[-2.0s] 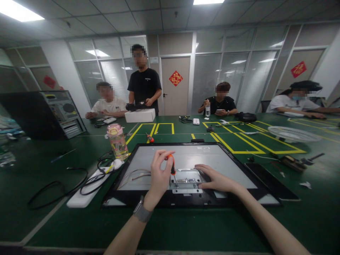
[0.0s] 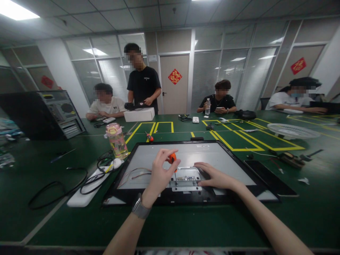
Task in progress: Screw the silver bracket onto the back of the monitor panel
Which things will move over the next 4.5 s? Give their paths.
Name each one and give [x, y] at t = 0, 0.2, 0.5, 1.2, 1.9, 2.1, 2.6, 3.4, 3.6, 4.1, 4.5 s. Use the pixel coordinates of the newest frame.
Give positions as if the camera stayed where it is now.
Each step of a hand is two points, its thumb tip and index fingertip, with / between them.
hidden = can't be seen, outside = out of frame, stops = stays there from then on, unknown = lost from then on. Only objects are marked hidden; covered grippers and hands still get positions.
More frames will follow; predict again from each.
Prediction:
orange and black screwdriver: [174, 166] [174, 166] [172, 163] [181, 165] [184, 167] [185, 168] [185, 168] [199, 168] [194, 163] stops
left hand: [176, 158]/[178, 151] [175, 158]/[177, 148] [172, 154]/[169, 147] [179, 157]/[173, 153] [182, 160]/[177, 154] [184, 161]/[178, 155] [184, 162]/[179, 155] [203, 157]/[212, 158] [198, 153]/[201, 150] [197, 152]/[202, 147] [193, 153]/[198, 148]

